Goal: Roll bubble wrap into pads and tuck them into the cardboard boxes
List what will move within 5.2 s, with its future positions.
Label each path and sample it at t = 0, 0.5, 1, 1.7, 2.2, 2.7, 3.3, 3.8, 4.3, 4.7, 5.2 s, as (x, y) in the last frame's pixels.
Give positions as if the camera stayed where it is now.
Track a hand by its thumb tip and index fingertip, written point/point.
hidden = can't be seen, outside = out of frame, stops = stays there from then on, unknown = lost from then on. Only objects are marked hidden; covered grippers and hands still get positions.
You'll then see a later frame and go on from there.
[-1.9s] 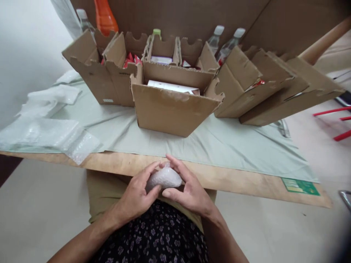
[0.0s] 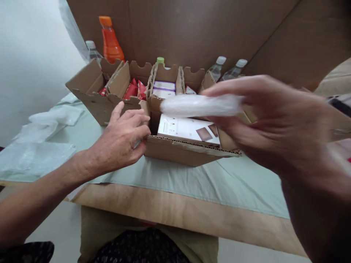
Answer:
rolled bubble wrap pad: (202, 106) (154, 131) (155, 122) (92, 162) (191, 173) (208, 176) (214, 167) (232, 171) (240, 164) (239, 140) hidden
cardboard box with white carton: (184, 140) (184, 140) (184, 140) (136, 158) (232, 165) (233, 160) (238, 154) (263, 159) (270, 154) (260, 137) (247, 120)
left hand: (143, 139)/(146, 142) (140, 141)/(149, 135) (140, 150)/(134, 123) (113, 184)/(107, 166) (184, 218)/(179, 182) (202, 237)/(212, 203) (210, 231)/(225, 199) (222, 238)/(243, 208) (231, 232)/(251, 204) (236, 205)/(248, 180) (223, 167)/(231, 151)
right hand: (213, 112)/(207, 95) (158, 129)/(149, 134) unknown

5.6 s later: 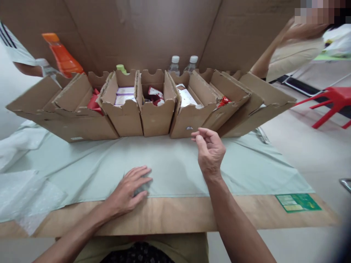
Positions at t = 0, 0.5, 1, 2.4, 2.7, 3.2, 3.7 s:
cardboard box with dark red snack pouch: (157, 105) (152, 103) hidden (139, 134) stops
bubble wrap sheet: (38, 207) (38, 207) (38, 207) (43, 197) (28, 194) (105, 201) (109, 223)
left hand: (145, 189)/(154, 180) (123, 189)/(130, 182) (120, 187)/(123, 175) (41, 210)/(42, 200) (22, 207)/(32, 203) (91, 225)/(97, 227) (60, 214)/(69, 214)
right hand: (198, 134)/(197, 128) (167, 111)/(163, 108) unknown

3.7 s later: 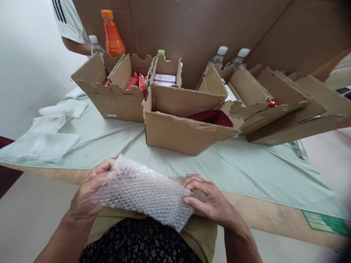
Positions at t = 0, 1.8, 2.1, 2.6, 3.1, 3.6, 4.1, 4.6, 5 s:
bubble wrap sheet: (145, 191) (169, 175) (170, 162) (165, 164) (164, 166) (158, 188) stops
left hand: (120, 172)/(120, 175) (143, 169)/(151, 170) (145, 168)/(150, 167) (148, 181)/(155, 172) (150, 184)/(157, 177) (144, 211)/(158, 196) (147, 223)/(153, 222) (140, 203)/(143, 190) (141, 216)/(147, 209)
right hand: (182, 196)/(186, 198) (199, 187)/(192, 182) (197, 181)/(190, 177) (187, 186)/(183, 177) (191, 188)/(182, 184) (174, 226)/(169, 207) (162, 225)/(157, 218) (158, 222)/(157, 209) (163, 207)/(160, 202)

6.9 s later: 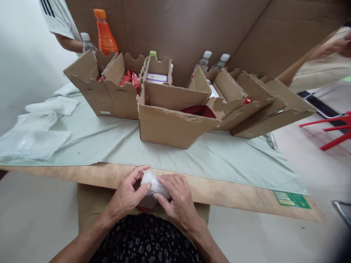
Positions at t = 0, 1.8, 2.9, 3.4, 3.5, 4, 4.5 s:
cardboard box with dark red snack pouch: (175, 115) (175, 115) (204, 144) (197, 160) (198, 160) (150, 140) (153, 141)
bubble wrap sheet: (155, 185) hidden (214, 138) (196, 140) (196, 140) (164, 142) (164, 144)
left hand: (148, 182)/(150, 168) (144, 172)/(150, 167) (166, 171)/(164, 149) (164, 214)/(170, 187) (165, 214)/(170, 188) (111, 152)/(106, 140) (132, 171)/(127, 158)
right hand: (157, 191)/(157, 181) (189, 109)/(183, 112) (221, 164)/(214, 156) unknown

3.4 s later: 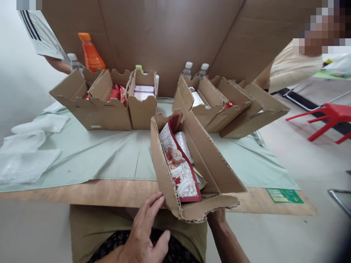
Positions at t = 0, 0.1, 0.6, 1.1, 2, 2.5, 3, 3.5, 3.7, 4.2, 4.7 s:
cardboard box with dark red snack pouch: (186, 167) (187, 167) (140, 150) (140, 152) (177, 122) (174, 164) (175, 158) (187, 148) (189, 144) (185, 132) (176, 126)
bubble wrap sheet: (183, 146) (184, 146) (154, 151) (152, 154) (167, 167) (174, 174) (177, 168) (177, 151) (175, 148) (171, 141) (167, 133)
left hand: (158, 226)/(161, 198) (159, 227)/(160, 199) (100, 167)/(94, 155) (123, 184)/(118, 170) (134, 157)/(126, 141) (136, 173)/(137, 162) (137, 172)/(136, 160) (154, 142)/(152, 128) (155, 135)/(153, 127) (163, 132)/(159, 119) (158, 132)/(160, 121)

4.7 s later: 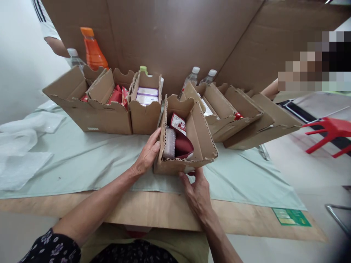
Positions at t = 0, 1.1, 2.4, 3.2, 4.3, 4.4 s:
cardboard box with dark red snack pouch: (183, 140) (177, 113) (177, 99) stops
bubble wrap sheet: (169, 143) (168, 113) (168, 108) hidden hidden hidden
cardboard box with purple-white tissue packs: (146, 102) (146, 102) (146, 102) (146, 102) (155, 144) (165, 152)
left hand: (161, 143)/(163, 129) (161, 145)/(155, 135) (161, 147)/(159, 137) (153, 136)/(154, 141) (107, 153)/(109, 149) (109, 156)/(110, 151)
right hand: (182, 171)/(186, 165) (167, 146)/(167, 138) (183, 141)/(183, 138) (153, 116)/(156, 100) (185, 174)/(184, 176) (205, 179)/(205, 178)

